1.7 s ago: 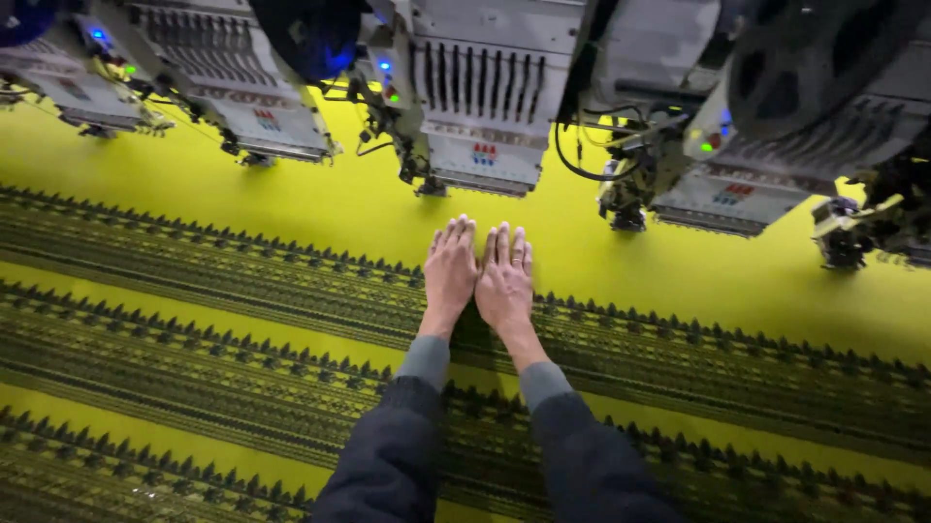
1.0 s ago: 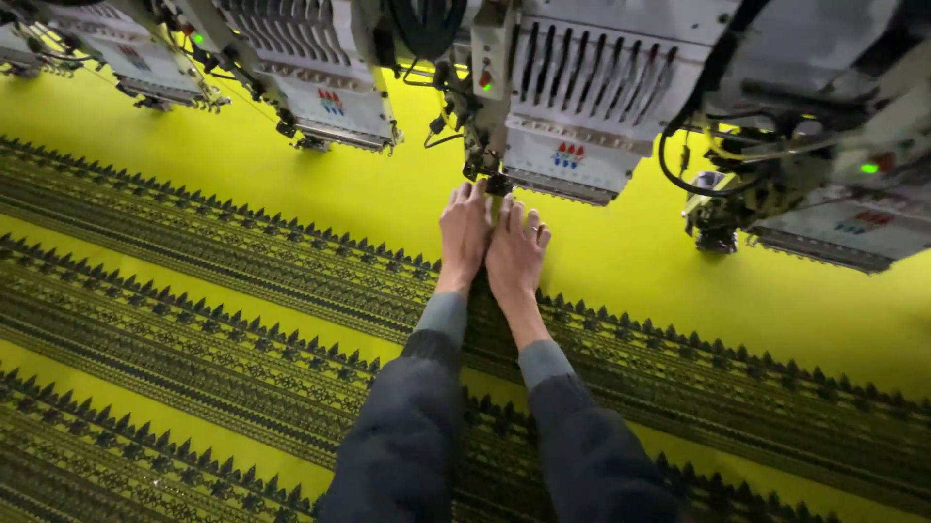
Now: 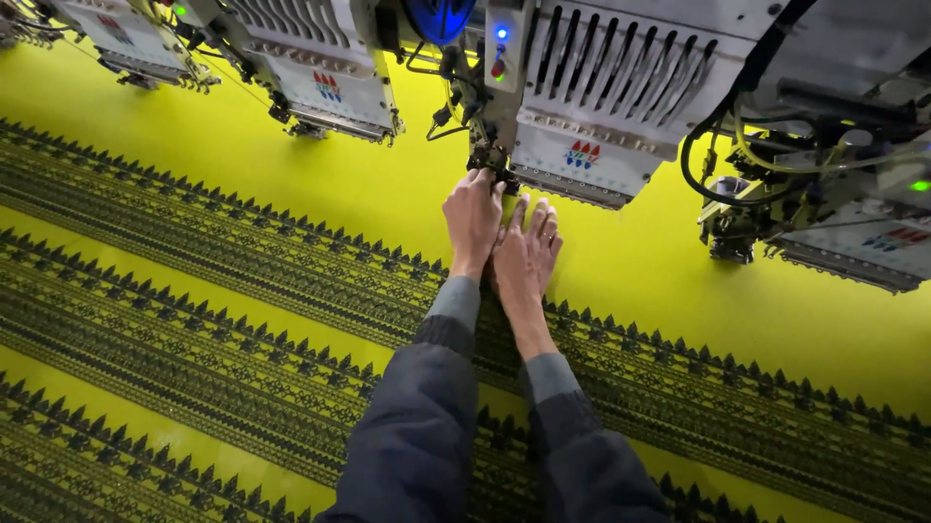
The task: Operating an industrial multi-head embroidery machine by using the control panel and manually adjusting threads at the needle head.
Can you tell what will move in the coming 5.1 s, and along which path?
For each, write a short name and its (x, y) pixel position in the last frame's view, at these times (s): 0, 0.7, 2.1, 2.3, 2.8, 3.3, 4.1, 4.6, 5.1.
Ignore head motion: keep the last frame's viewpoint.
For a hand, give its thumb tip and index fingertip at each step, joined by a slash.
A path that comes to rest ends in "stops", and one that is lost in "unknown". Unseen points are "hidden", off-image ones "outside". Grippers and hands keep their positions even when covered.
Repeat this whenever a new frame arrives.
left hand: (503, 186)/(493, 184) (506, 187)/(497, 183) (497, 258)/(503, 231) (502, 329)/(505, 293) outside unknown
right hand: (506, 230)/(524, 200) (506, 230)/(519, 195) (510, 283)/(507, 233) (518, 355)/(510, 303) outside outside unknown

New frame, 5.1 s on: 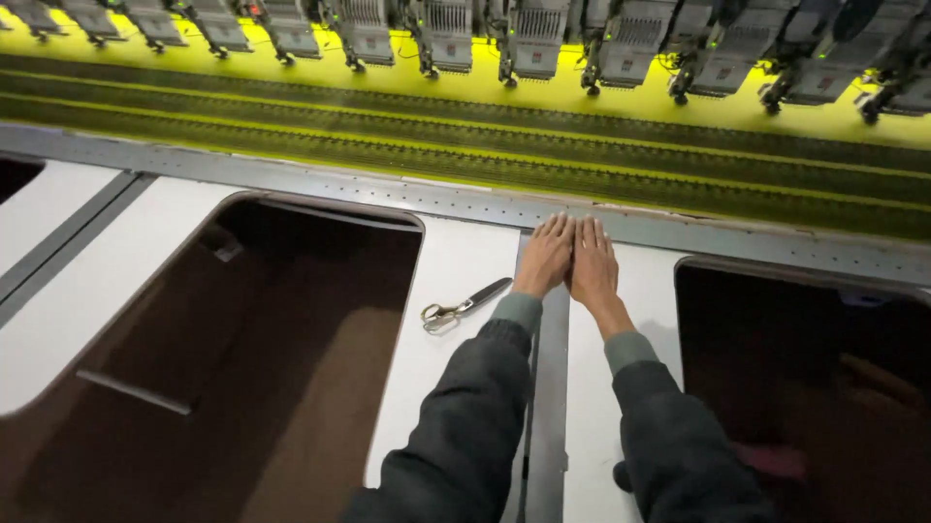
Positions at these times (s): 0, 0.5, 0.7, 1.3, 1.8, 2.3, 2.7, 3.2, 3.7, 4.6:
left hand: (570, 247)/(574, 219) (557, 248)/(566, 221) (556, 251)/(568, 226) (558, 243)/(577, 220) (565, 213)/(580, 193) (560, 222)/(581, 202) (548, 240)/(567, 222) (533, 240)/(552, 221) (557, 196)/(569, 181) (583, 175)/(587, 165)
right hand: (569, 277)/(579, 223) (554, 274)/(571, 225) (556, 274)/(572, 232) (560, 265)/(581, 226) (565, 249)/(587, 201) (567, 247)/(586, 211) (548, 264)/(571, 229) (536, 264)/(554, 230) (562, 219)/(574, 188) (587, 193)/(595, 169)

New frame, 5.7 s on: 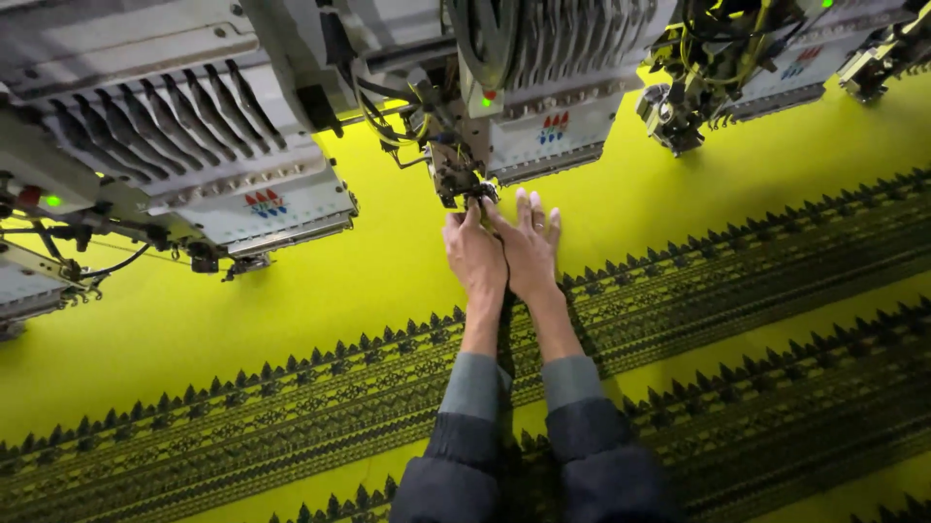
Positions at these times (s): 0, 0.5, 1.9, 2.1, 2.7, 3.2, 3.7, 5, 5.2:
left hand: (474, 200)/(480, 212) (487, 218)/(486, 210) (482, 221)/(478, 200) (483, 223)/(481, 202) (484, 222)/(482, 202) (485, 220)/(485, 211) (491, 231)/(482, 207) (488, 268)/(488, 230) (486, 269)/(483, 231)
right hand: (499, 235)/(483, 199) (495, 235)/(482, 198) (493, 235)/(478, 200) (495, 235)/(479, 200) (497, 238)/(480, 199) (500, 241)/(478, 200) (498, 224)/(494, 191) (493, 244)/(507, 210) (490, 246)/(507, 213)

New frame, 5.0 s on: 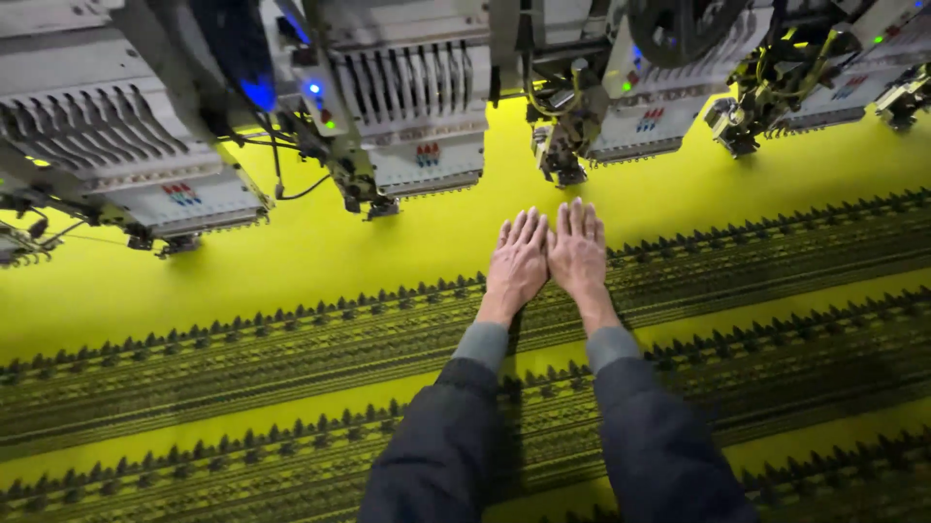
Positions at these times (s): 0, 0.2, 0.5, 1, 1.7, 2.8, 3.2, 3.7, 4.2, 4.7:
left hand: (541, 248)/(545, 218) (539, 249)/(539, 218) (517, 241)/(508, 218) (493, 224)/(479, 203) (471, 223)/(478, 198) stops
right hand: (546, 231)/(561, 205) (544, 232)/(560, 207) (517, 235)/(535, 207) (497, 225)/(506, 200) (490, 237)/(476, 193) (482, 227)/(478, 197) (481, 228)/(478, 200) (493, 240)/(479, 198) (497, 245)/(477, 199) (489, 238)/(477, 198)

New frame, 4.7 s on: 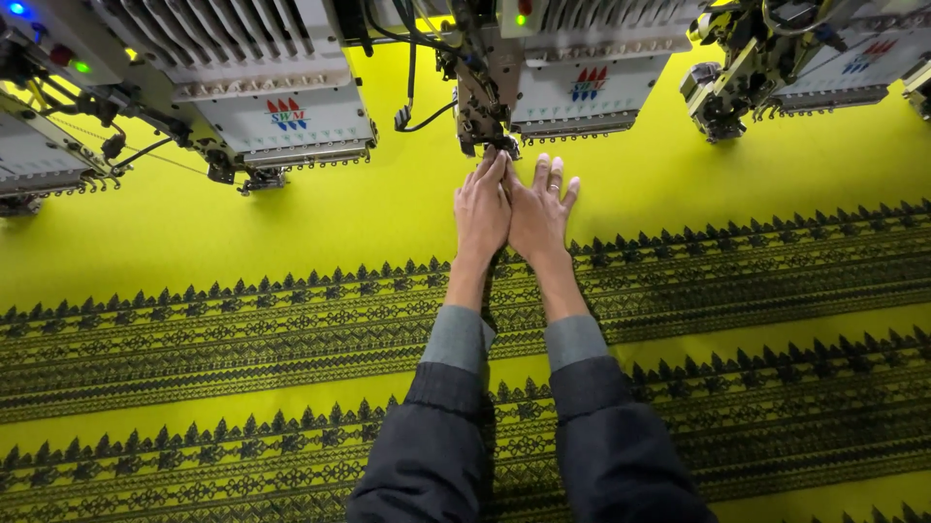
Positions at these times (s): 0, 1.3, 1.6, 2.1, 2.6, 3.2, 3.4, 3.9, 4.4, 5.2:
left hand: (495, 188)/(505, 153) (504, 190)/(506, 156) (502, 183)/(511, 158) (504, 183)/(501, 157) (467, 225)/(468, 182) (422, 240)/(420, 204) (416, 233)/(411, 203) (406, 211)/(414, 170) stops
right hand: (519, 210)/(506, 158) (516, 186)/(519, 165) (515, 189)/(510, 165) (510, 196)/(496, 162) (476, 208)/(476, 165) (424, 232)/(437, 195) (415, 231)/(422, 192) (418, 211)/(418, 173) stops

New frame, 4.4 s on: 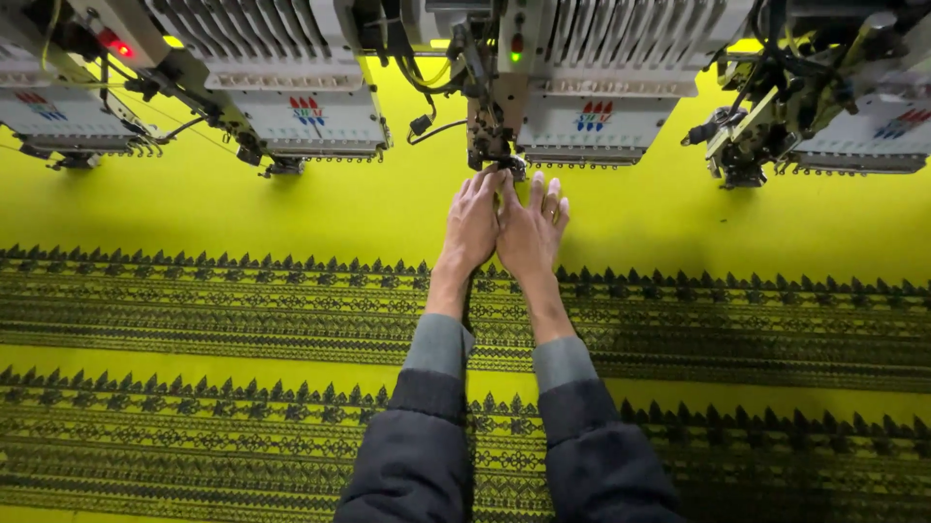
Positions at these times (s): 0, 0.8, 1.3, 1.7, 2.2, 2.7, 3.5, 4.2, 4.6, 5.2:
left hand: (491, 205)/(509, 172) (493, 202)/(510, 170) (502, 211)/(512, 176) (505, 211)/(513, 184) (509, 209)/(514, 186) (505, 218)/(514, 187) (413, 234)/(415, 203) (374, 204)/(375, 177) (362, 211)/(372, 183) (367, 209)/(373, 182)
right hand: (508, 210)/(508, 176) (509, 209)/(509, 176) (506, 209)/(521, 174) (507, 207)/(525, 172) (510, 205)/(525, 175) (507, 231)/(514, 184) (416, 268)/(407, 222) (399, 226)/(383, 183) (400, 228)/(382, 183) (399, 234)/(381, 186)

